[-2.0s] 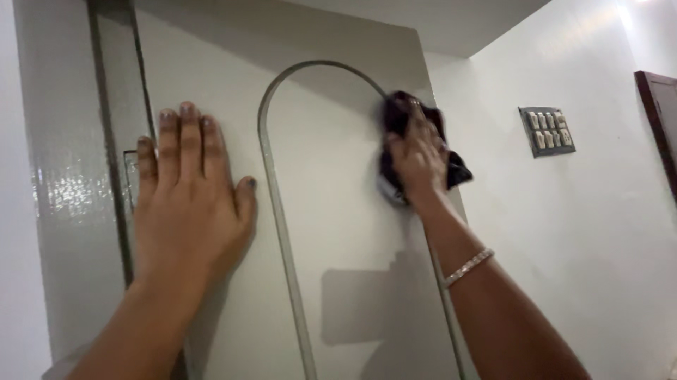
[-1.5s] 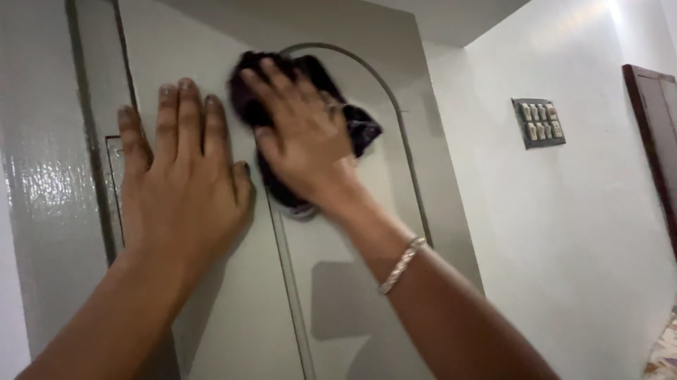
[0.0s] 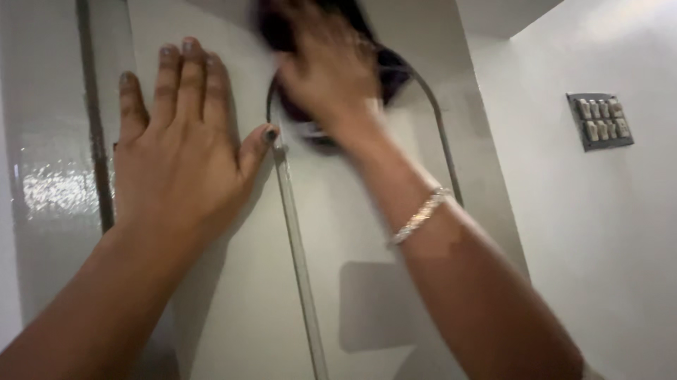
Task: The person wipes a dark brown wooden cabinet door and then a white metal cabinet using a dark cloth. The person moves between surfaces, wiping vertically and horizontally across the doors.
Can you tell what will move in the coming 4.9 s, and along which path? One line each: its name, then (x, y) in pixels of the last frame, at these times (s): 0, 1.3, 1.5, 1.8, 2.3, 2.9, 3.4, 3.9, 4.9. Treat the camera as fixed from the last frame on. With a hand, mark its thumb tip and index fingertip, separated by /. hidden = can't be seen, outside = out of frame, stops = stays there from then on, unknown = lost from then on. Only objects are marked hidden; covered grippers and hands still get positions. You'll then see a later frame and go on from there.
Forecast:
dark purple cloth: (328, 58) (381, 375) outside outside outside outside outside outside outside
left hand: (265, 130)/(205, 55) outside/(295, 369) outside outside outside outside outside outside outside
right hand: (287, 63)/(295, 9) outside/(354, 331) outside/(461, 328) outside outside outside outside outside outside

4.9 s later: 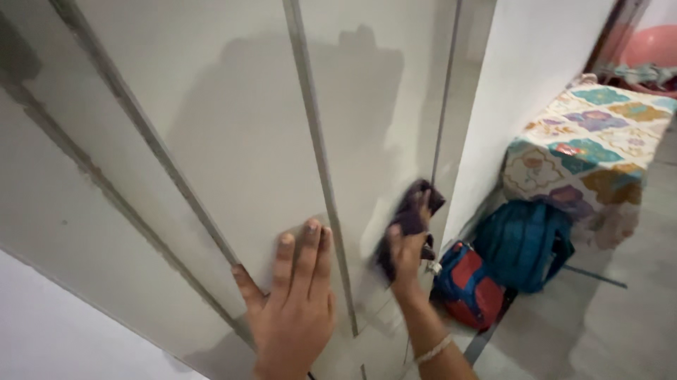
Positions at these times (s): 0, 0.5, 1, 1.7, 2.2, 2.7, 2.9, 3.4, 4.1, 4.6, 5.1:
dark purple cloth: (410, 227) (379, 227) (429, 171) (447, 71) (431, 229) (390, 233) (421, 242) (368, 157) (224, 167) outside outside
left hand: (319, 277)/(321, 232) (387, 260)/(392, 218) (398, 222)/(406, 181) (400, 219)/(410, 178) (400, 222)/(412, 183) (321, 265)/(307, 218) (326, 268)/(319, 221) (205, 302)/(191, 234) (105, 347)/(55, 282) (20, 378)/outside outside/(72, 346)
right hand: (393, 225)/(411, 201) (344, 247)/(369, 217) (420, 174)/(440, 157) (444, 42)/(470, 21) (425, 208)/(444, 203) (363, 251)/(372, 212) (407, 236)/(425, 217) (328, 173)/(360, 119) (189, 210)/(145, 146) outside outside

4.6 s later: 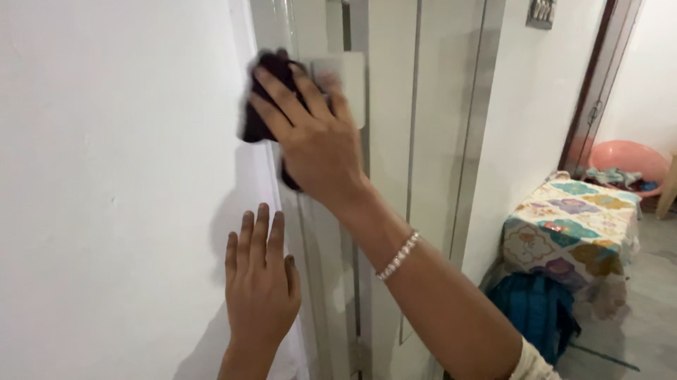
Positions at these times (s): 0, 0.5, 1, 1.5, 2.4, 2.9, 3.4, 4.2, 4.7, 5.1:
dark purple cloth: (284, 111) (333, 313) (372, 258) (405, 233) (431, 323) (394, 338) (390, 269) (323, 205) (319, 246) (373, 314)
left hand: (282, 261)/(274, 222) (295, 296)/(293, 256) (348, 259)/(336, 221) (402, 268)/(404, 233) (398, 252)/(406, 231) (401, 254)/(409, 232) (369, 260)/(377, 224) (282, 265)/(283, 218) (289, 290)/(292, 252) (327, 338)/(333, 295)
right hand: (284, 134)/(257, 111) (326, 322)/(315, 312) (355, 277)/(355, 249) (391, 258)/(399, 229) (429, 314)/(442, 317) (381, 343)/(397, 319) (366, 278)/(387, 250) (307, 236)/(297, 197) (309, 273)/(298, 233) (385, 347)/(363, 307)

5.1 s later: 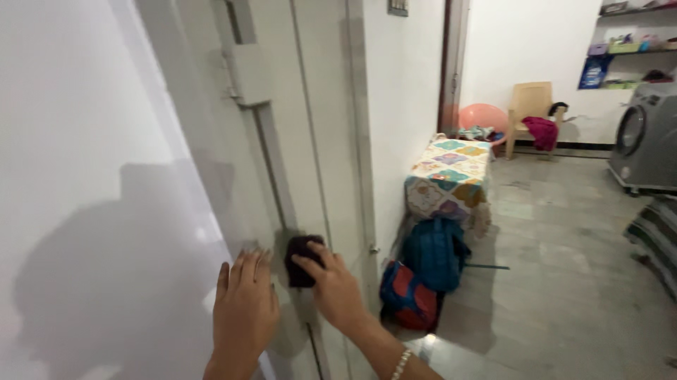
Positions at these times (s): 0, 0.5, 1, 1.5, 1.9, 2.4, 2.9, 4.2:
dark purple cloth: (306, 260) (653, 251) hidden hidden hidden hidden hidden outside
left hand: (271, 287)/(268, 251) (574, 289)/(578, 213) unknown
right hand: (320, 282)/(296, 256) (648, 302)/(633, 238) unknown

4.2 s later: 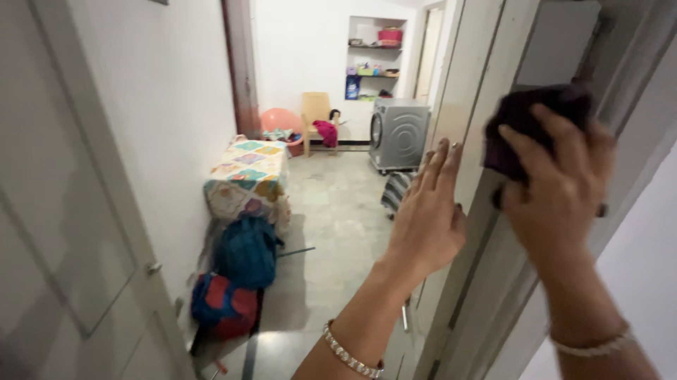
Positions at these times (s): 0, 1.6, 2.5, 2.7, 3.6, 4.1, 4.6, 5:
dark purple cloth: (540, 137) (461, 164) (470, 120) (462, 83) (450, 67) (474, 14) (464, 24) outside
left hand: (451, 212)/(451, 150) (414, 162)/(424, 129) (425, 130)/(429, 96) (427, 124)/(431, 92) (430, 117)/(435, 91) (432, 91)/(438, 63) (441, 79)/(445, 51) (450, 47)/(454, 17)
right hand: (524, 179)/(513, 144) (450, 184)/(461, 147) (462, 142)/(471, 108) (460, 107)/(464, 72) (441, 99)/(441, 73) (475, 43)/(471, 10) (460, 59)/(457, 27) outside

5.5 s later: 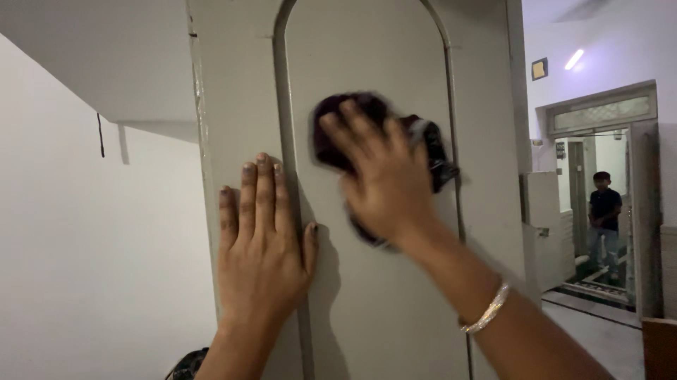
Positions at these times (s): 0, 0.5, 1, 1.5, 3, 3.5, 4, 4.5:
dark purple cloth: (379, 156) (359, 148) (393, 72) (526, 124) (447, 368) (532, 231) (538, 358) outside
left hand: (308, 224)/(273, 171) (327, 221)/(296, 171) (360, 232)/(327, 177) (355, 250)/(331, 196) (399, 335)/(383, 289) (473, 321)/(456, 276) (461, 336)/(454, 291) (466, 371)/(453, 325)
right hand: (348, 176)/(340, 119) (327, 173)/(314, 112) (343, 70)/(341, 11) (492, 82)/(502, 89) outside/(428, 336) (482, 234)/(500, 201) outside/(501, 330) outside/(488, 350)

